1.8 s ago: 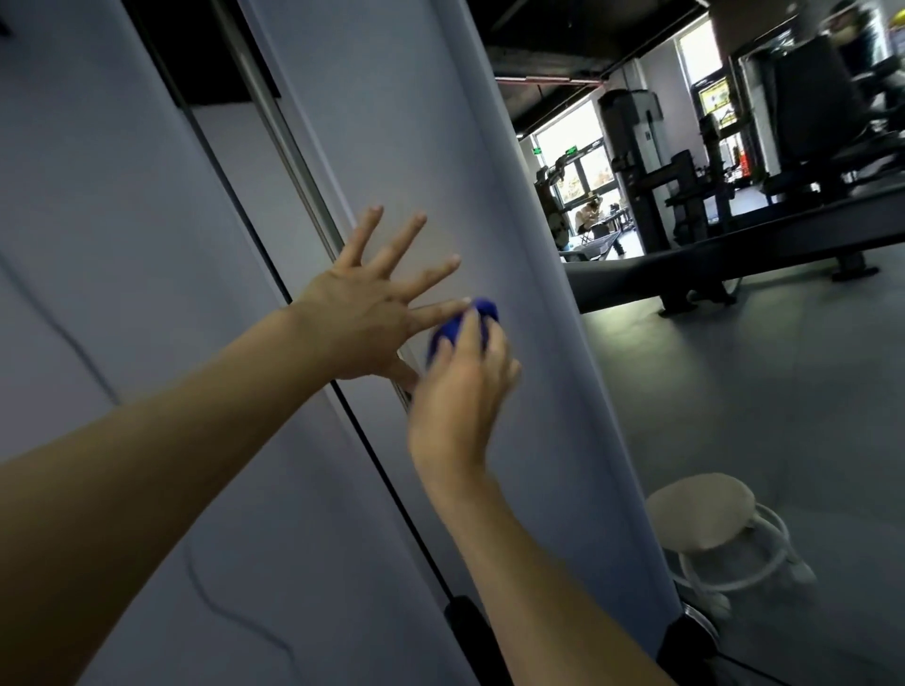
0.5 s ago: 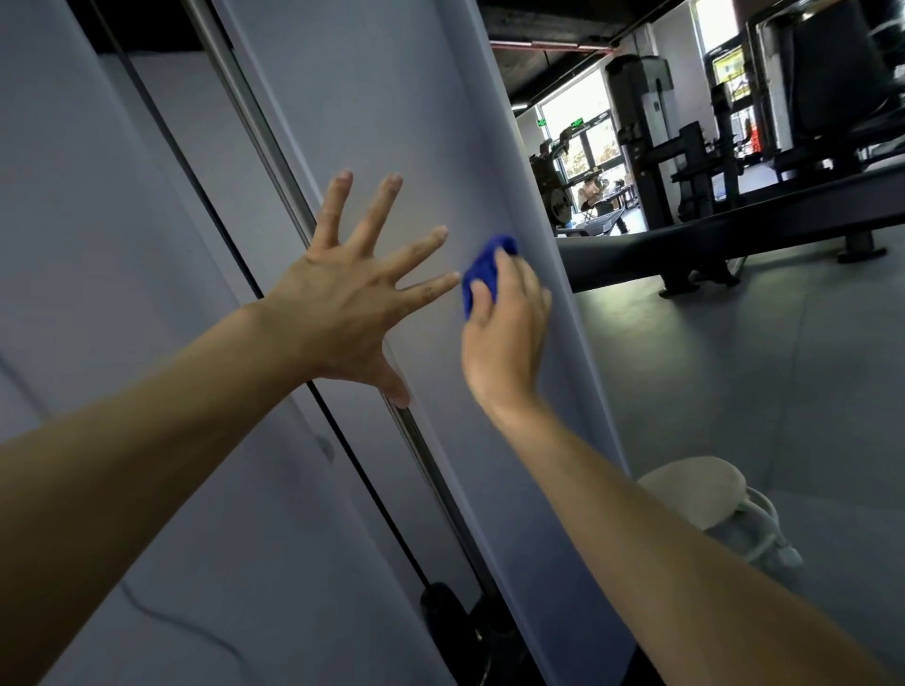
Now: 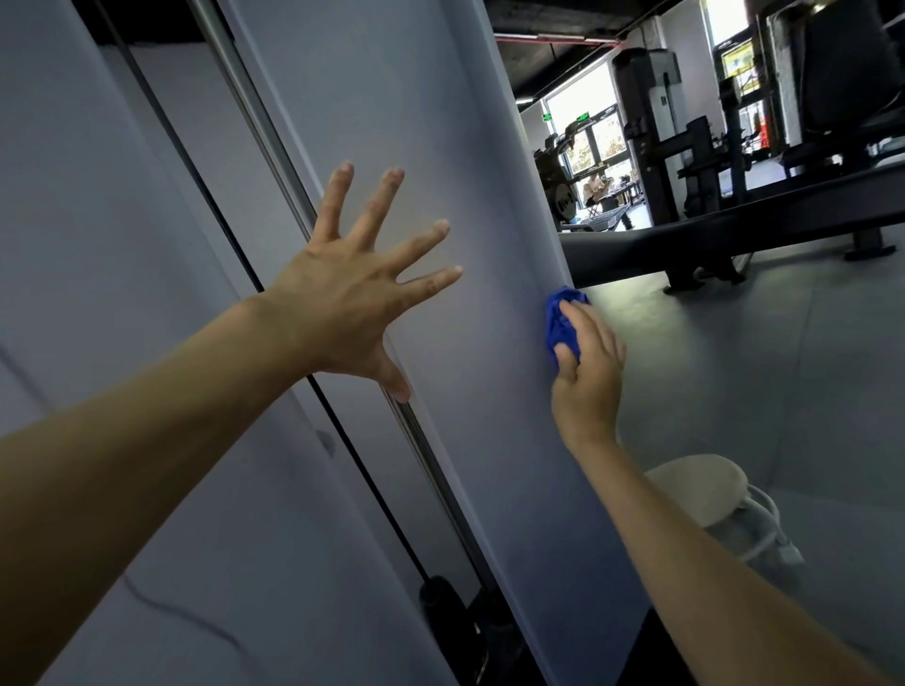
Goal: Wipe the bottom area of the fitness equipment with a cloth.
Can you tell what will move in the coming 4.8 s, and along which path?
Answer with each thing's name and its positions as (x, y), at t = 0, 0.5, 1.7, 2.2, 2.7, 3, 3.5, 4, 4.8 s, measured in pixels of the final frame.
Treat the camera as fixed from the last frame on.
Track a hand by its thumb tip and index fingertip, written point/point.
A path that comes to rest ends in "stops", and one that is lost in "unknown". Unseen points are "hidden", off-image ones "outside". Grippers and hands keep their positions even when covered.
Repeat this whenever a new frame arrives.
blue cloth: (564, 320) (537, 350) (529, 270) (441, 294) (322, 113) (374, 197) (409, 198) (433, 128) (387, 276)
left hand: (420, 391)/(466, 254) (417, 392)/(462, 255) (417, 389)/(443, 227) (385, 334)/(413, 179) (310, 175)/(320, 26) (312, 184)/(324, 24) (342, 261)/(391, 128) (347, 247)/(394, 132) (353, 245)/(391, 128)
right hand: (566, 350)/(567, 309) (543, 367)/(549, 325) (536, 307)/(542, 255) (434, 303)/(448, 260) (327, 142)/(333, 85) (375, 215)/(383, 169) (408, 233)/(410, 171) (443, 178)/(431, 94) (388, 312)/(365, 263)

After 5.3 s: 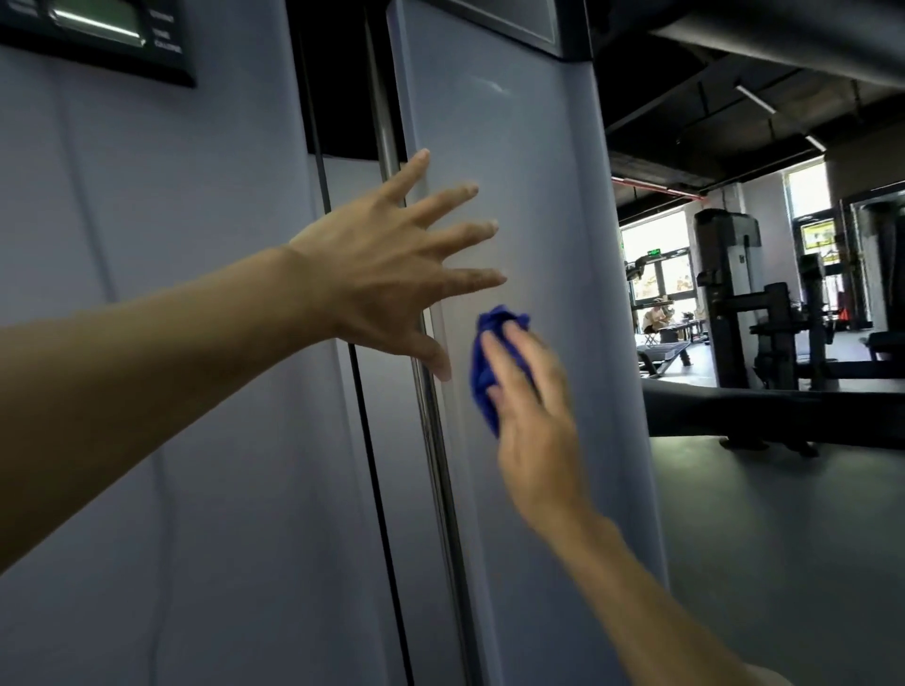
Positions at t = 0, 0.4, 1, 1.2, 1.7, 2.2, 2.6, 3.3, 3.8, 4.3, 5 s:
blue cloth: (493, 361) (491, 319) (530, 238) (511, 240) (446, 220) (413, 42) (438, 14) (503, 118) (531, 99) (560, 102) (477, 98)
left hand: (458, 366)/(513, 258) (463, 365)/(488, 214) (467, 367)/(463, 178) (471, 365)/(445, 164) (401, 163)/(428, 34) (356, 38)/outside (384, 90)/outside (433, 270)/(499, 140) (436, 276)/(507, 164) (435, 279)/(500, 135) (441, 276)/(430, 73)
right hand: (496, 379)/(493, 330) (497, 336)/(493, 289) (524, 257)/(537, 219) (515, 259)/(518, 216) (448, 235)/(471, 181) (430, 56)/(435, 11) (445, 37)/outside (511, 136)/(510, 95) (540, 127)/(537, 87) (563, 122)/(571, 90) (494, 129)/(481, 84)

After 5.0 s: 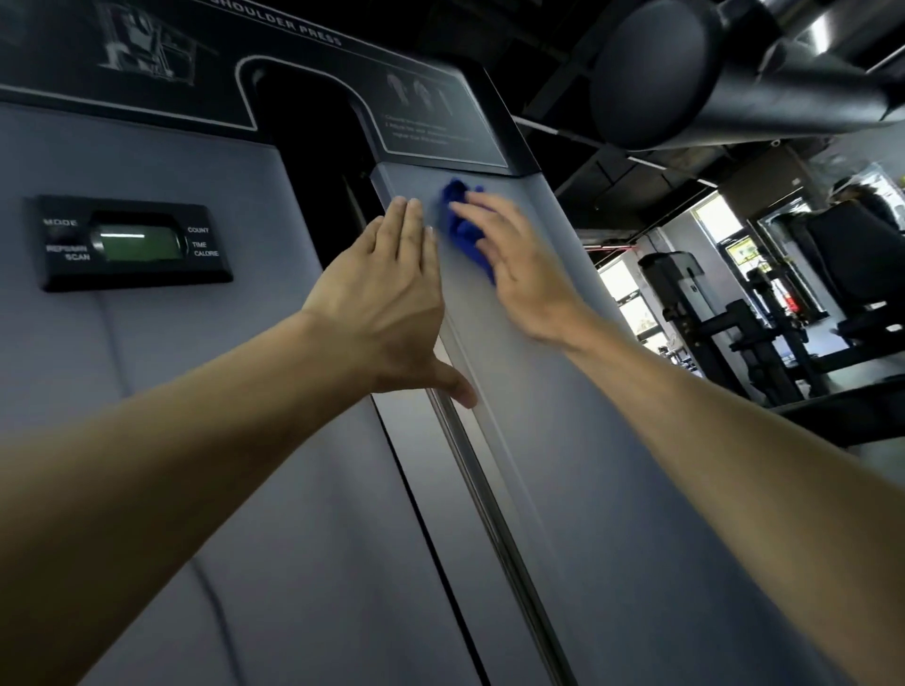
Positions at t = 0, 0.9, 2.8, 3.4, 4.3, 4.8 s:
blue cloth: (465, 223) (598, 355) (370, 108) (350, 56) outside outside
left hand: (485, 389)/(426, 215) (484, 381)/(439, 260) (345, 88)/(362, 53) outside outside outside
right hand: (488, 244)/(464, 211) (605, 370)/(599, 338) (344, 118)/(358, 95) (354, 58)/(363, 44) outside outside

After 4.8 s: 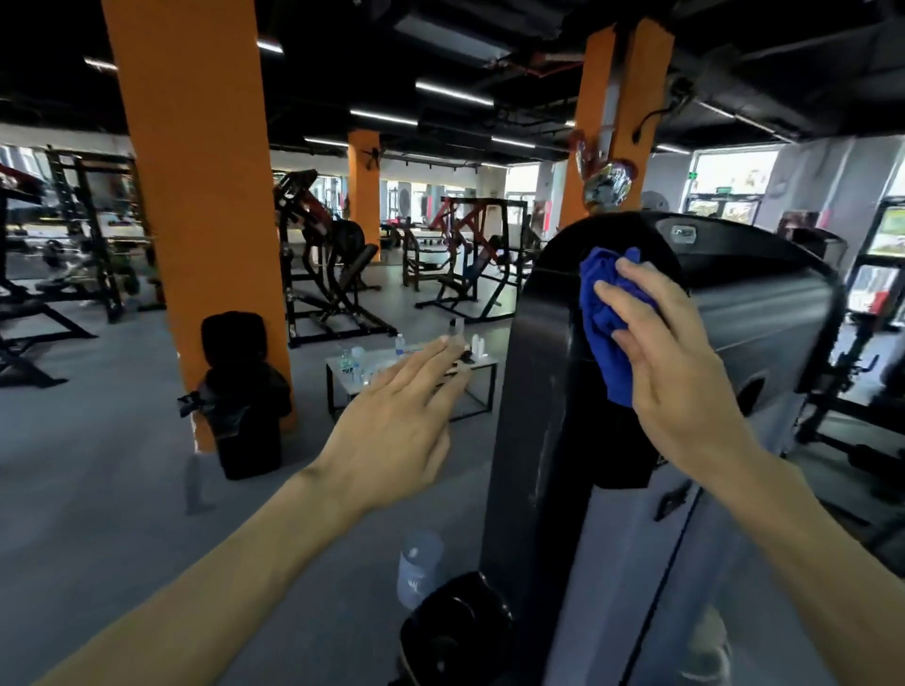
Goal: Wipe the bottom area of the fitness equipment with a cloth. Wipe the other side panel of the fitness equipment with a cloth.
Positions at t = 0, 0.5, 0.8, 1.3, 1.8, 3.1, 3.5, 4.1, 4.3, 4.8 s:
blue cloth: (608, 314) (512, 279) (512, 278) (522, 285) (514, 266) (504, 353) (503, 353) (509, 313) (502, 339) (511, 332)
left hand: (437, 418)/(457, 366) (412, 386)/(434, 345) (432, 338)/(457, 301) (498, 304)/(519, 264) (489, 304)/(529, 268) (506, 350)/(507, 344) (497, 348)/(520, 347) (524, 300)/(514, 282) (510, 337)/(507, 319) (522, 326)/(517, 304)
right hand: (626, 335)/(605, 295) (513, 297)/(501, 259) (516, 297)/(508, 258) (518, 304)/(526, 276) (484, 338)/(495, 281) (478, 433)/(498, 392) (480, 431)/(501, 399) (475, 412)/(494, 376) (485, 423)/(504, 393) (489, 450)/(504, 429)

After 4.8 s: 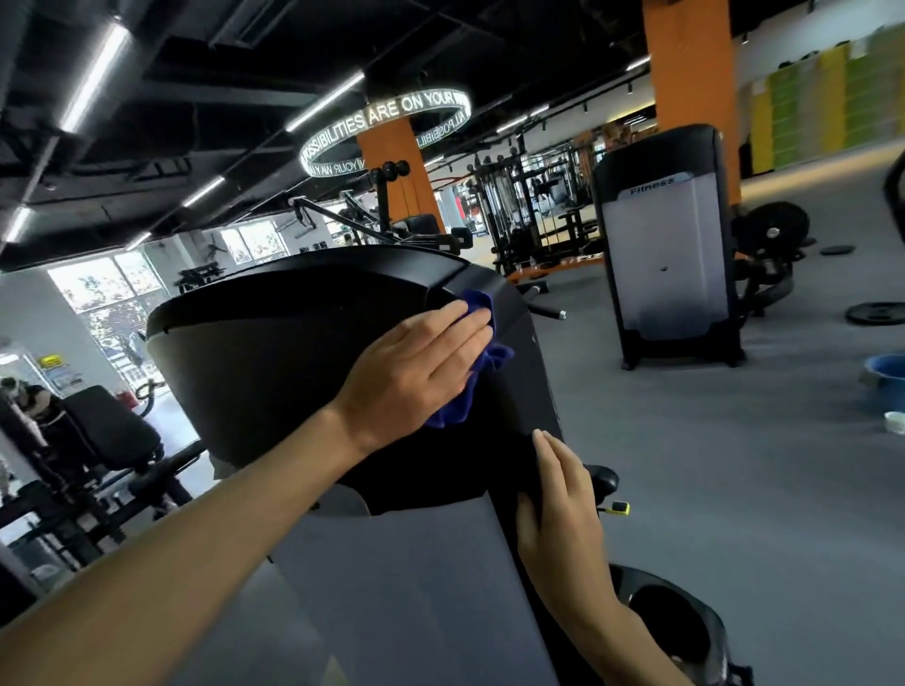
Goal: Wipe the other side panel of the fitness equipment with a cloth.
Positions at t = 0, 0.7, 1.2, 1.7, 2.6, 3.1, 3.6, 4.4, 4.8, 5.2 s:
blue cloth: (472, 361) (490, 378) (511, 373) (527, 410) (536, 462) (566, 534) (592, 594) (586, 567) (534, 453) (486, 309)
left hand: (462, 351)/(477, 313) (475, 371)/(500, 343) (494, 372)/(514, 342) (505, 423)/(525, 393) (528, 458)/(541, 427) (538, 525)/(563, 493) (565, 585)/(571, 563) (565, 554)/(574, 540) (520, 432)/(540, 402) (472, 369)/(496, 311)
right hand: (533, 498)/(539, 434) (519, 487)/(539, 427) (519, 488)/(538, 426) (525, 527)/(552, 462) (571, 630)/(583, 551) (603, 664)/(603, 577) (607, 660)/(621, 575) (597, 651)/(624, 578) (551, 517)/(562, 455) (475, 388)/(505, 323)

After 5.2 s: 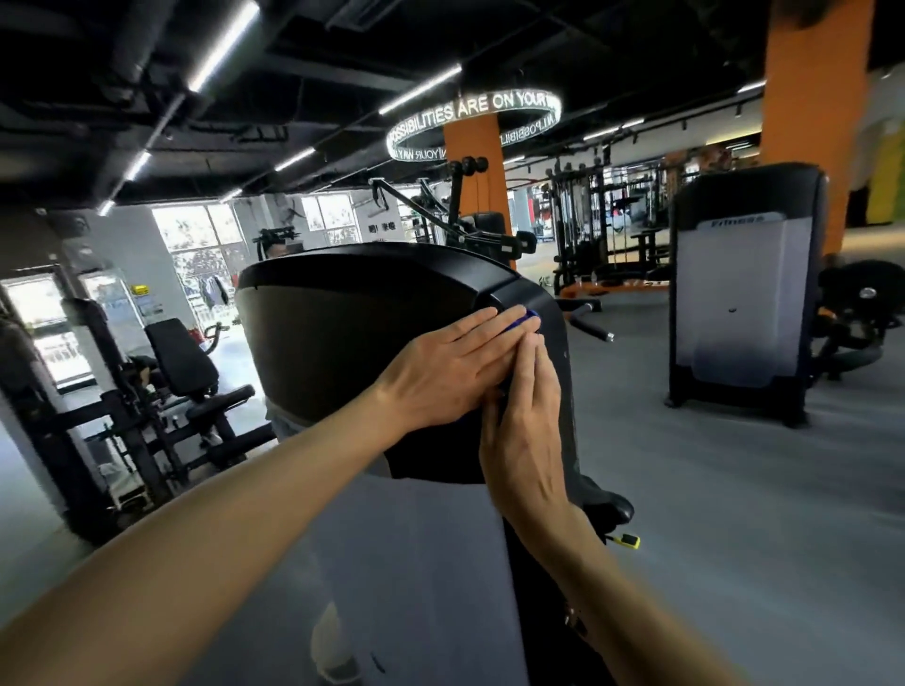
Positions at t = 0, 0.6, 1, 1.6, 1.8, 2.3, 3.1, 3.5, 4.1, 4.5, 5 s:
blue cloth: (525, 320) (440, 300) (407, 274) (385, 274) (386, 268) (405, 266) (340, 262) (376, 272) (383, 264) (334, 271) (321, 269)
left hand: (502, 369)/(534, 323) (441, 362)/(411, 256) (412, 386)/(392, 258) (405, 374)/(373, 256) (385, 372)/(362, 261) (361, 362)/(325, 257) (335, 346)/(297, 257) (333, 347)/(296, 260) (332, 343)/(291, 260) (330, 345)/(294, 263) (305, 342)/(273, 268)
right hand: (502, 387)/(538, 335) (462, 337)/(474, 279) (405, 325)/(422, 262) (386, 302)/(399, 247) (384, 294)/(399, 247) (402, 294)/(421, 251) (326, 284)/(353, 242) (363, 300)/(390, 253) (368, 286)/(403, 246) (329, 303)/(345, 250) (315, 295)/(333, 248)

